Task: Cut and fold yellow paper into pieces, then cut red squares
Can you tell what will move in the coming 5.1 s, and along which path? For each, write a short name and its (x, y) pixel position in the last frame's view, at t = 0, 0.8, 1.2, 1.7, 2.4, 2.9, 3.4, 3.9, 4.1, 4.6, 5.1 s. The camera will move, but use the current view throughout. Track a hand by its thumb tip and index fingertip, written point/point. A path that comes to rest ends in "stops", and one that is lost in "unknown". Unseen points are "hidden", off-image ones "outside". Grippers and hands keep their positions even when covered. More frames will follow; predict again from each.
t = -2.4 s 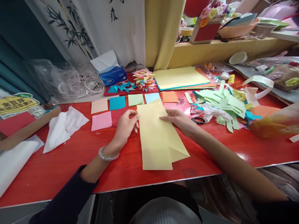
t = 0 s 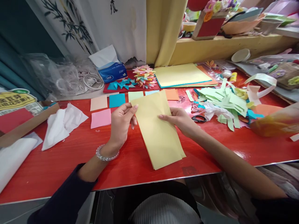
yellow paper sheet: (156, 128) (152, 103) (152, 100) (147, 103) (142, 96) (147, 96) (146, 93) (135, 83) (135, 81) (139, 85) (149, 100)
black-handled scissors: (198, 119) (198, 119) (198, 119) (198, 119) (198, 119) (198, 119) (194, 125) (196, 126) (205, 120) (177, 110) (180, 110)
left hand: (140, 106)/(139, 108) (146, 111)/(146, 115) (148, 113)/(148, 118) (149, 115)/(149, 111) (146, 113)/(146, 111) (149, 116)/(150, 112) (149, 115)/(150, 110) (144, 110)/(144, 104) (145, 110)/(145, 106) (147, 112)/(147, 108) (157, 122)/(157, 115)
right hand: (159, 116)/(157, 117) (164, 112)/(160, 112) (165, 112)/(160, 109) (160, 117)/(155, 114) (174, 110)/(170, 106) (201, 131)/(199, 125) (196, 131)/(197, 125) (189, 140)/(185, 125) (192, 130)/(196, 116) (161, 120)/(165, 109) (162, 118)/(167, 108)

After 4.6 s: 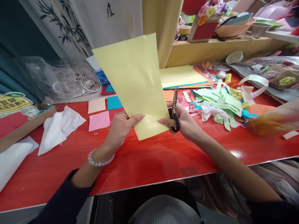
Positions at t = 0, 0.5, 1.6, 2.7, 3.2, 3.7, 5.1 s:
yellow paper sheet: (136, 87) (147, 102) (164, 107) (133, 100) (138, 104) (138, 104) (139, 107)
black-handled scissors: (174, 112) (177, 112) (203, 96) (169, 127) stops
left hand: (145, 114)/(145, 110) (155, 124)/(155, 117) (156, 137)/(157, 134) (139, 110)/(139, 107) (145, 113)/(145, 112) (145, 114)/(145, 112) (147, 115)/(148, 116)
right hand: (159, 121)/(163, 110) (160, 120)/(165, 110) (180, 103)/(186, 87) (162, 135)/(155, 128) (161, 134)/(155, 129) (161, 134)/(155, 129) (159, 130)/(164, 135)

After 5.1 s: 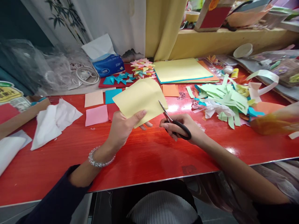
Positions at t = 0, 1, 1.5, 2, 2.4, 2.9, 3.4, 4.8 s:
yellow paper sheet: (140, 101) (144, 109) (145, 111) (150, 111) (167, 112) (165, 112) (167, 116) (168, 116)
yellow paper sheet: hidden hidden hidden hidden (184, 120) (185, 126) (179, 145) (177, 149)
black-handled scissors: (172, 122) (172, 120) (172, 120) (200, 98) (198, 98) (198, 100) (204, 95) (210, 95)
left hand: (148, 110)/(149, 111) (151, 116)/(152, 111) (155, 118)/(155, 115) (154, 119)/(155, 118) (167, 142)/(166, 146) (163, 130)/(165, 125) (162, 132)/(162, 129) (160, 129)/(160, 124)
right hand: (160, 127)/(166, 132) (160, 124)/(168, 133) (161, 123)/(170, 133) (208, 91)/(177, 101) (179, 103)/(176, 95) (178, 107)/(179, 92) (181, 101)/(183, 89) (187, 99)/(187, 88)

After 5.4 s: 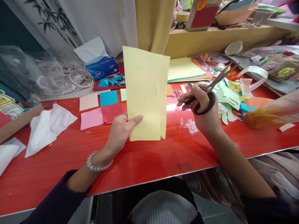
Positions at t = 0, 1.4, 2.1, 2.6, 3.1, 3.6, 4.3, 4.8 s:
yellow paper sheet: (146, 93) (125, 82) (124, 83) (121, 83) (127, 88) (132, 91) (137, 96) (139, 99)
black-handled scissors: (208, 91) (165, 123) (165, 123) (163, 123) (164, 122) (164, 121) (165, 120) (165, 119)
left hand: (144, 116)/(143, 113) (136, 113)/(136, 114) (138, 114)/(138, 119) (138, 113)/(134, 126) (139, 114)/(140, 114) unknown
right hand: (195, 87)/(192, 90) (155, 129)/(161, 137) (154, 129)/(161, 135) (152, 130)/(163, 134) (152, 128)/(164, 132) (152, 127)/(163, 131) (154, 124)/(169, 129) (154, 123)/(165, 130)

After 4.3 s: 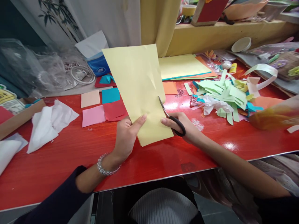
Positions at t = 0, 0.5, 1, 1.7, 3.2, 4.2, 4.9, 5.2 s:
yellow paper sheet: (141, 93) (143, 96) (148, 99) (151, 103) (159, 109) (163, 115) (166, 119) (167, 122)
black-handled scissors: (170, 118) (169, 117) (171, 116) (172, 114) (177, 112) (182, 109) (185, 107) (186, 106)
left hand: (148, 115)/(150, 112) (150, 118)/(151, 113) (152, 119)/(153, 114) (154, 123)/(157, 118) (159, 129)/(163, 123) (163, 133)/(166, 130) (166, 137)/(168, 137) (168, 139)/(170, 139)
right hand: (158, 122)/(173, 128) (158, 121)/(169, 128) (159, 119)/(170, 127) (160, 118)/(172, 127) (167, 113)/(167, 120) (171, 109)/(169, 118) (174, 106)/(174, 118) (175, 104)/(176, 118)

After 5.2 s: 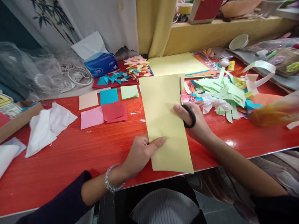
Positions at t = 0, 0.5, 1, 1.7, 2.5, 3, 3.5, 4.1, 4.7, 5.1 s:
yellow paper sheet: (166, 122) (169, 126) (165, 121) (123, 83) (137, 99) (140, 102) (144, 107) (143, 112) (146, 118) (145, 115)
yellow paper sheet: hidden hidden hidden hidden hidden hidden hidden (167, 114) (177, 86) (165, 112)
black-handled scissors: (184, 106) (187, 103) (191, 98) (199, 105) (207, 134) stops
narrow yellow paper strip: hidden hidden hidden (166, 127) (166, 127) (229, 70) (240, 73) stops
left hand: (167, 139)/(169, 140) (168, 142)/(171, 143) (164, 137)/(166, 138) (131, 104)/(132, 101) (139, 114)/(142, 110) (142, 116)/(145, 114) (146, 118)/(148, 117) (131, 104)/(132, 101) (136, 109)/(136, 107) (135, 107)/(134, 105)
right hand: (173, 104)/(175, 118) (175, 101)/(178, 116) (182, 94)/(182, 111) (191, 114)/(199, 96) (165, 126)/(160, 100) (240, 65)/(233, 62) (173, 92)/(169, 84) (160, 102)/(162, 112) (185, 84)/(181, 91) (160, 105)/(166, 111)

